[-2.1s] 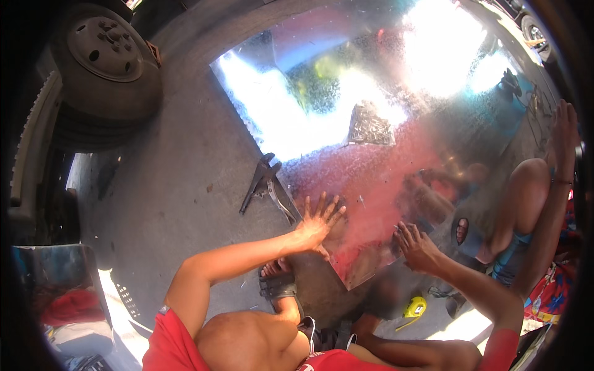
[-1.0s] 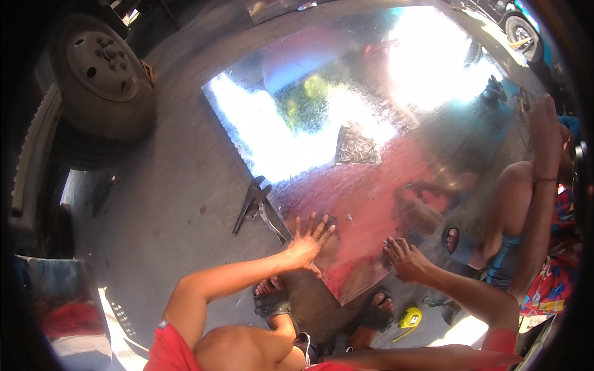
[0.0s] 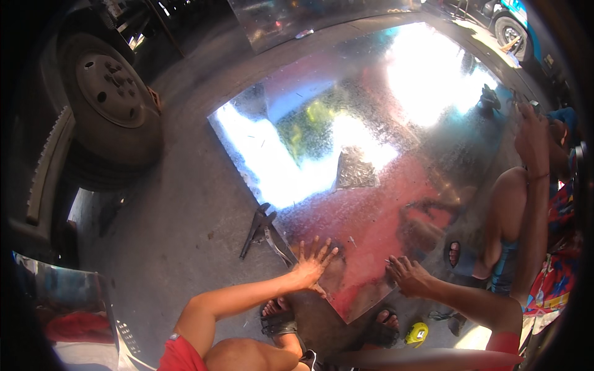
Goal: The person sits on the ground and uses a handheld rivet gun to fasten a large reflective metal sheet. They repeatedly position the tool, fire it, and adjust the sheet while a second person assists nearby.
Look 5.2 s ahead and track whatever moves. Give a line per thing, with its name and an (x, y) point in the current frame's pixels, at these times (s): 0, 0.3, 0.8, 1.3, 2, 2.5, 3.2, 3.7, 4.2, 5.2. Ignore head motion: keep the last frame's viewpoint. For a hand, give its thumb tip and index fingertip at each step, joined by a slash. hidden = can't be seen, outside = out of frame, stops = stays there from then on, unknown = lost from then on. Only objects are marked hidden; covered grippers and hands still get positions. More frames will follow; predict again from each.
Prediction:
right hand: (400, 286)/(389, 265) (400, 285)/(389, 265) (401, 284)/(389, 265) (397, 283)/(386, 265) (402, 270)/(391, 258) (400, 262)/(397, 251) (398, 262)/(396, 251) (396, 265)/(392, 251) (399, 266)/(393, 248) (394, 264)/(395, 251)

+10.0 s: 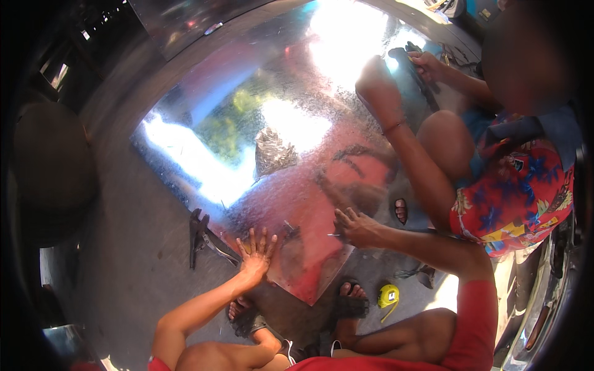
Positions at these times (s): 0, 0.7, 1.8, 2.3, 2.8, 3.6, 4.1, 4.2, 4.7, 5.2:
green hand rivet gun: (410, 67) (410, 67) (356, 158) (328, 213) (296, 255) (292, 274) (292, 262) (291, 259) (298, 172) (375, 231)
small silver blind rivet: hidden hidden (323, 168) (300, 196) (267, 256) (268, 275) (260, 274) (259, 273) (239, 262) (266, 360)
left hand: (271, 282)/(273, 237) (272, 284)/(272, 236) (280, 266)/(281, 237) (332, 219)/(326, 221) (290, 256)/(311, 257) (295, 284)/(322, 273) (280, 274)/(287, 276) (259, 273)/(259, 275) (239, 262)/(239, 261) (250, 370)/(234, 370)
right hand: (348, 236)/(336, 221) (348, 235)/(336, 221) (374, 187)/(380, 177) (324, 270)/(321, 255) (324, 258)/(324, 265) (300, 286)/(307, 280) (304, 272)/(314, 268) (302, 268)/(316, 266) (328, 204)/(319, 188) (442, 226)/(390, 260)

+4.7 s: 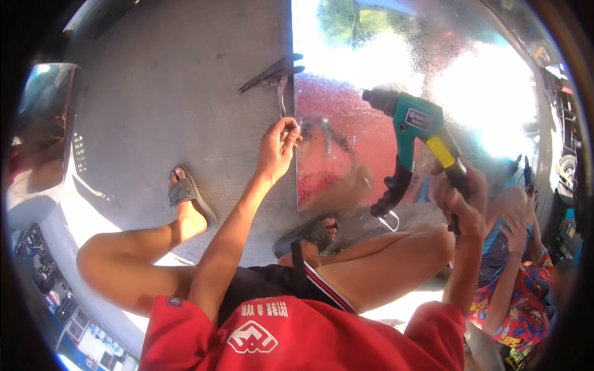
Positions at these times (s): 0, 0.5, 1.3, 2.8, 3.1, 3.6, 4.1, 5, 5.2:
green hand rivet gun: (420, 134) (416, 198) (413, 191) (333, 187) (322, 186) (320, 179) (302, 166) stops
small silver blind rivet: (297, 127) (420, 279) (407, 345) hidden hidden hidden hidden hidden hidden
left hand: (298, 128)/(297, 126) (381, 277)/(402, 278) (368, 343)/(389, 357) (310, 161)/(314, 164) (303, 165)/(310, 165) (303, 159)/(311, 165) (310, 187)/(322, 192) (284, 187)/(311, 184) (281, 186)/(310, 185)
right hand: (453, 196)/(435, 168) (461, 274)/(427, 256) (453, 275)/(436, 244) (334, 200)/(334, 207) (317, 199)/(324, 196) (311, 191)/(321, 192) (292, 182)/(309, 182) (285, 192)/(304, 183) (292, 182)/(308, 184)

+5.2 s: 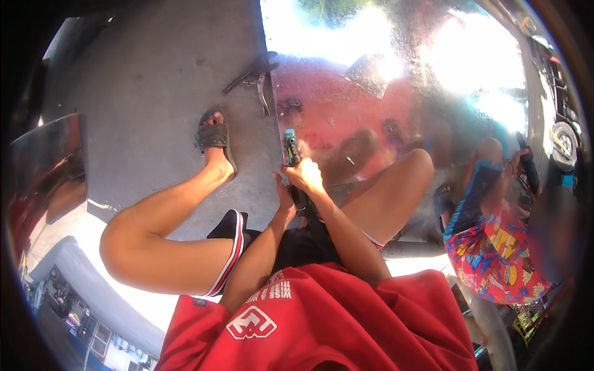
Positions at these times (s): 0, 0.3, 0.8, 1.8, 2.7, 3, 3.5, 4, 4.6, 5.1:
left hand: (273, 172)/(300, 168) (268, 175)/(296, 166) (267, 174)/(298, 165) (266, 176)/(298, 170) (264, 172)/(297, 170) (266, 173)/(298, 168) (283, 161)/(302, 166) (298, 157)/(302, 171) (290, 150)/(289, 163) (288, 150)/(289, 162)
right hand: (282, 168)/(297, 167) (280, 170)/(295, 167) (278, 171)/(294, 168) (282, 170)/(297, 168) (278, 169)/(296, 167) (279, 170)/(295, 168) (292, 167)/(307, 157) (382, 182)/(395, 166) (390, 242)/(385, 232) (292, 191)/(296, 192)

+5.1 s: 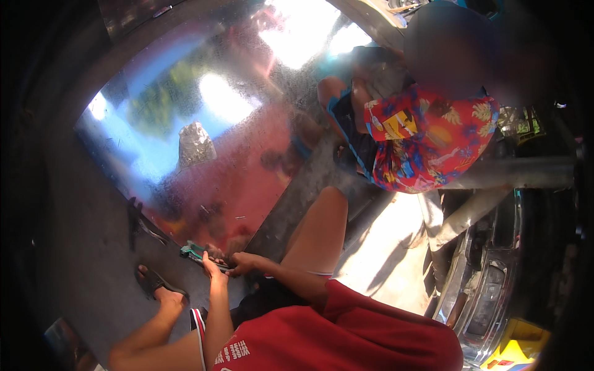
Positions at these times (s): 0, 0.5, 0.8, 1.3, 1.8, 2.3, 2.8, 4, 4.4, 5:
left hand: (202, 250)/(210, 257) (211, 247)/(216, 255) (199, 240)/(213, 248) (211, 242)/(220, 250) (217, 245)/(218, 259) (214, 244)/(216, 253) (200, 257)/(200, 265) (212, 258)/(206, 269) (211, 255)/(209, 264) (209, 255)/(206, 262)
right hand: (226, 275)/(233, 272) (244, 266)/(232, 251) (222, 276)/(222, 260) (223, 268)/(234, 263) (220, 268)/(233, 263) (220, 280)/(218, 265) (192, 293)/(207, 274) (210, 285)/(218, 280) (201, 287)/(205, 279) (200, 283)/(210, 277)

